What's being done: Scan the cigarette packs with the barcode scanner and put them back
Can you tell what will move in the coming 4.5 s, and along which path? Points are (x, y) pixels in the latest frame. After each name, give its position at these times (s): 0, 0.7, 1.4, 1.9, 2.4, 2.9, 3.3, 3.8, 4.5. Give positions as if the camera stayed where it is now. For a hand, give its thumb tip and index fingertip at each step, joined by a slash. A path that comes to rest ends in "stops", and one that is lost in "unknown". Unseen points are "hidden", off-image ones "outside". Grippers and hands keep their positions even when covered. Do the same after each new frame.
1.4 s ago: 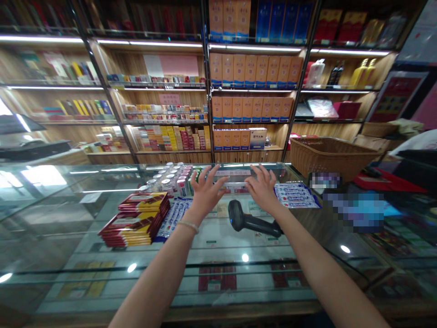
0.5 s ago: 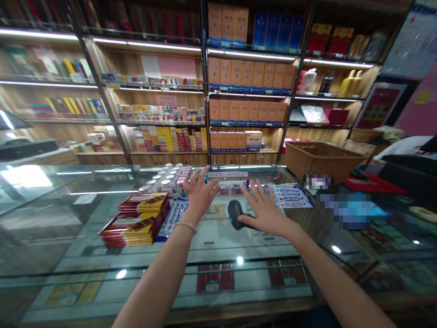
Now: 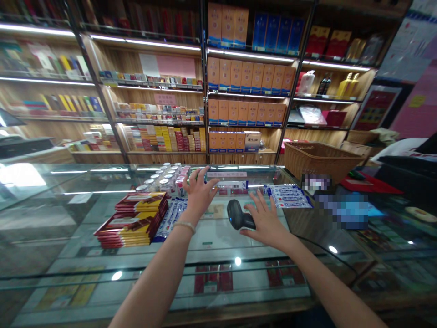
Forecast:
black handheld barcode scanner: (243, 220) (248, 198) (248, 205) (247, 204) (243, 211) (242, 218) stops
right hand: (240, 230)/(245, 210) (248, 205)/(249, 197) (250, 213)/(248, 201) (250, 211)/(248, 204) (245, 220)/(246, 211) (240, 225)/(241, 200) (239, 184)/(238, 171) (240, 191)/(237, 183) (241, 188)/(238, 186)

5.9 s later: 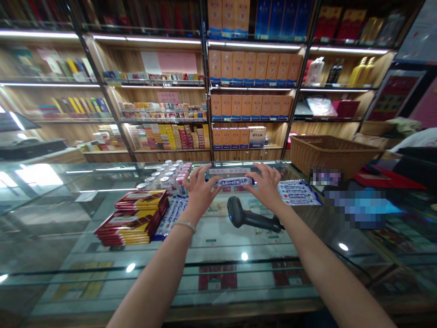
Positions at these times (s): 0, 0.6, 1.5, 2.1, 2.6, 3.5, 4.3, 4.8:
slim blue and white pack: (235, 181) (232, 176) (186, 207) (173, 215) (173, 215) (175, 212) stops
left hand: (219, 186)/(220, 181) (219, 185)/(218, 178) (182, 223)/(178, 215) (181, 235)/(176, 226) (182, 236)/(175, 225) (191, 223)/(180, 205) (234, 200)/(227, 184) (271, 197)/(263, 181)
right hand: (246, 184)/(246, 178) (245, 176)/(244, 171) (199, 190)/(194, 186) (187, 202)/(186, 203) (188, 204)/(183, 204) (197, 202)/(185, 186) (253, 193)/(247, 177) (286, 195)/(282, 180)

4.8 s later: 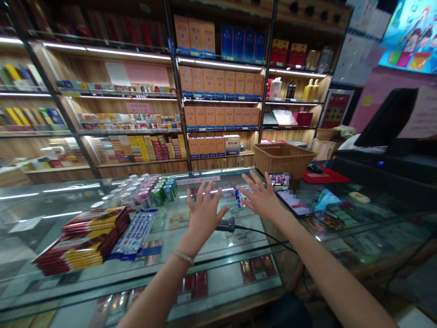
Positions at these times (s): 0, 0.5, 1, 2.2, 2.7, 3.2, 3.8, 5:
slim blue and white pack: (240, 194) (240, 194) (240, 194) (254, 190) (254, 190) (241, 190) (196, 196) (194, 191)
left hand: (227, 205)/(221, 191) (243, 197)/(238, 185) (245, 205)/(243, 193) (243, 207)/(243, 204) (242, 205)/(243, 206) (224, 193)/(225, 195) (179, 198)/(179, 198) (185, 196)/(184, 187)
right hand: (242, 201)/(238, 188) (261, 197)/(258, 185) (268, 200)/(264, 190) (269, 204)/(267, 200) (271, 201)/(269, 200) (256, 193)/(256, 192) (215, 191)/(216, 193) (211, 188)/(210, 191)

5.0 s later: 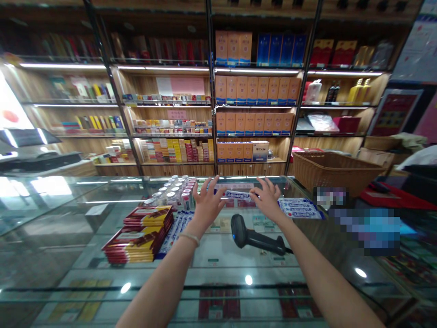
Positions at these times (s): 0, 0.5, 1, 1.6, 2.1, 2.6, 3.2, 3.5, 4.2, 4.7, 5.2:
black handheld barcode scanner: (250, 237) (250, 237) (250, 237) (250, 237) (250, 237) (250, 237) (250, 237) (249, 234) (253, 232) stops
left hand: (225, 199)/(226, 190) (224, 201)/(225, 196) (223, 198)/(221, 201) (226, 202)/(228, 191) (227, 202)/(229, 197) (227, 204)/(229, 197) (226, 202)/(227, 195) stops
right hand: (251, 194)/(250, 196) (249, 196)/(248, 199) (244, 202)/(247, 200) (249, 196)/(248, 198) (249, 197)/(246, 195) (246, 203)/(243, 194) (243, 249)/(247, 217) (250, 242)/(250, 230) (255, 243)/(255, 230) (256, 239)/(255, 227) (252, 240)/(255, 230)

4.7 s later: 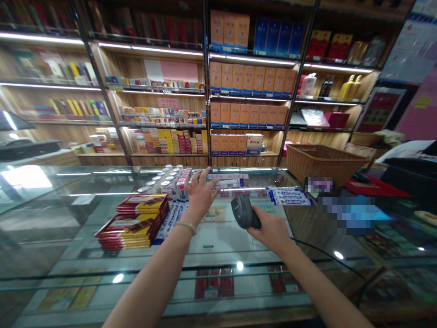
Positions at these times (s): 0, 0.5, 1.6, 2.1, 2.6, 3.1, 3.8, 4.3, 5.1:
black handheld barcode scanner: (249, 215) (247, 217) (246, 221) stops
right hand: (250, 225)/(249, 214) (246, 225)/(249, 216) (248, 227)/(246, 206) (239, 182)/(239, 175) (238, 189)/(238, 180) (240, 189)/(239, 183) (241, 187)/(240, 185) (241, 186)/(241, 187) (239, 190)/(241, 182)

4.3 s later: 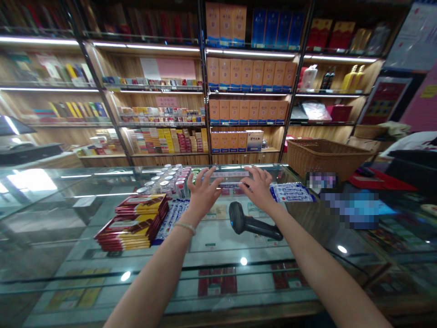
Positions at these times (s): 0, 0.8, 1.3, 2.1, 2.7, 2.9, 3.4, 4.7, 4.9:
slim blue and white pack: (230, 185) (230, 185) (230, 184) (231, 182) (209, 204) (202, 210) (187, 217) (185, 225) (185, 226)
left hand: (221, 189)/(223, 181) (221, 188)/(221, 183) (221, 188)/(219, 182) (214, 188)/(213, 182) (197, 218)/(192, 214) (191, 229)/(184, 226) (180, 238)/(177, 235) (175, 239)/(172, 230) (174, 238)/(171, 225)
right hand: (240, 184)/(240, 185) (239, 188)/(240, 180) (242, 185)/(242, 178) (244, 181)/(244, 176) (225, 195)/(224, 187) (220, 198)/(216, 190) (203, 198)/(198, 196) (188, 205)/(185, 206) (189, 204)/(182, 205)

